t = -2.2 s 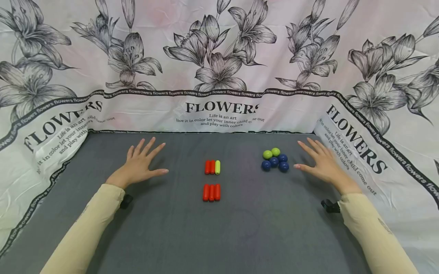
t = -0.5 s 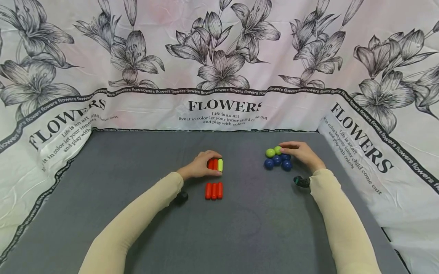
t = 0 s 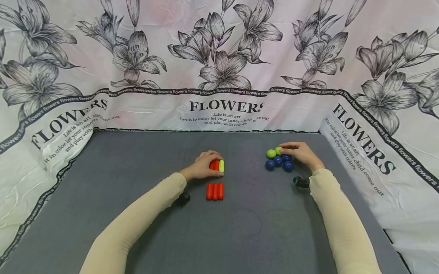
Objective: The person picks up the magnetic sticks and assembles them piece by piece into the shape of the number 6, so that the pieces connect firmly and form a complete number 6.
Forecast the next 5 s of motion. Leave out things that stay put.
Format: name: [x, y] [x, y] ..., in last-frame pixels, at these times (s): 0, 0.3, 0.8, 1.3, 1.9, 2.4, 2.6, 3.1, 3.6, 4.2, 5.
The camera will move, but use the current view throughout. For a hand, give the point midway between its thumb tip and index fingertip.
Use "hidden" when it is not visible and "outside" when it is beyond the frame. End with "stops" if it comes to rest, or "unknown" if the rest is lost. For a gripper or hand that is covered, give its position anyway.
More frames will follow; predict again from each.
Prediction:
lime green magnetic stick: [222, 166] [222, 165] [225, 155] [229, 151] [235, 159] [238, 165] [238, 167] [241, 171] [244, 173] [250, 178] [250, 178]
lime green ball: [279, 151] [279, 150] [282, 146] [279, 144] [269, 154] [260, 163] [258, 166] [255, 169] [256, 172] [261, 176] [262, 178]
left hand: [227, 167] [227, 166] [231, 157] [234, 152] [241, 160] [243, 166] [244, 168] [246, 173] [248, 175] [255, 160] [277, 150]
right hand: [282, 148] [282, 148] [284, 144] [282, 142] [272, 151] [262, 162] [260, 164] [258, 168] [258, 171] [264, 174] [265, 175]

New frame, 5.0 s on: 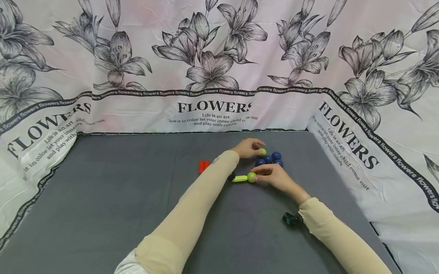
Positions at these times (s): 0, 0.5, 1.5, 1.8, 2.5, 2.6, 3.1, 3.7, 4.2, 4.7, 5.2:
lime green ball: [263, 152] [261, 152] [245, 148] [241, 151] [231, 165] [230, 167] [226, 170] [226, 173] [227, 175] stops
left hand: [267, 149] [266, 151] [250, 148] [245, 150] [236, 166] [236, 168] [231, 171] [231, 174] [232, 176] stops

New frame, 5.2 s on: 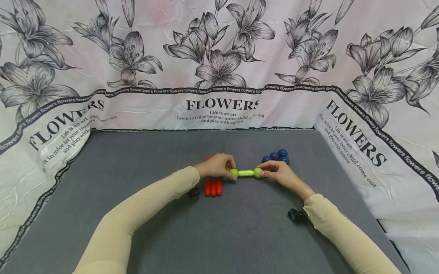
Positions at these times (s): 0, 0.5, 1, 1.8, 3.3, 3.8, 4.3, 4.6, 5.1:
red magnetic stick: hidden [210, 165] [210, 165] [209, 163] [208, 157] [212, 155] [214, 160] [218, 168] [228, 178]
left hand: [239, 174] [228, 160] [216, 159] [214, 164] [215, 159] [218, 155] [220, 158] [225, 164] [235, 173]

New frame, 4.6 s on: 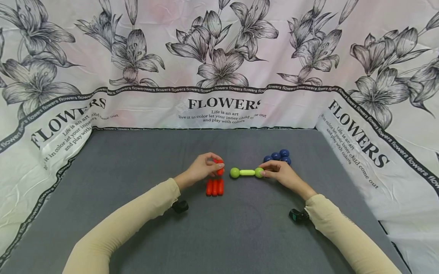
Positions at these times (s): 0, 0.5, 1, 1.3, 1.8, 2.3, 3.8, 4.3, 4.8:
red magnetic stick: [220, 167] [230, 177] [236, 180] [236, 179] [236, 179] [236, 181] stops
left hand: [227, 163] [237, 172] [240, 175] [241, 174] [240, 170] [241, 171] [241, 175] [239, 173] [239, 183]

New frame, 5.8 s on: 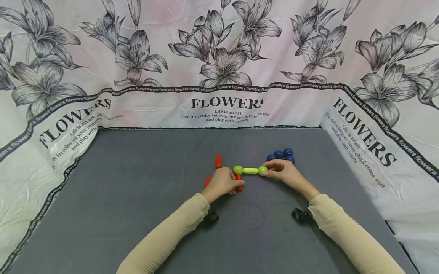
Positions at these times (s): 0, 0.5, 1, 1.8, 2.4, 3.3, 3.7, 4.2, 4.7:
right hand: [266, 169] [266, 168] [266, 168] [266, 168] [266, 168] [292, 150] [294, 157] stops

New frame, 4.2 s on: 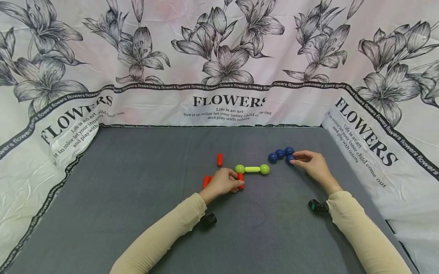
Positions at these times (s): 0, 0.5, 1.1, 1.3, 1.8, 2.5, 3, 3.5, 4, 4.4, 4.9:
dark blue ball: [291, 159] [291, 158] [271, 164] [263, 173] [247, 194] [244, 195] stops
left hand: [244, 180] [245, 180] [245, 180] [244, 180] [244, 180] [244, 179] [244, 179] [244, 179] [245, 179] [241, 175] [227, 157]
right hand: [294, 158] [294, 156] [274, 164] [266, 172] [251, 192] [248, 193] stops

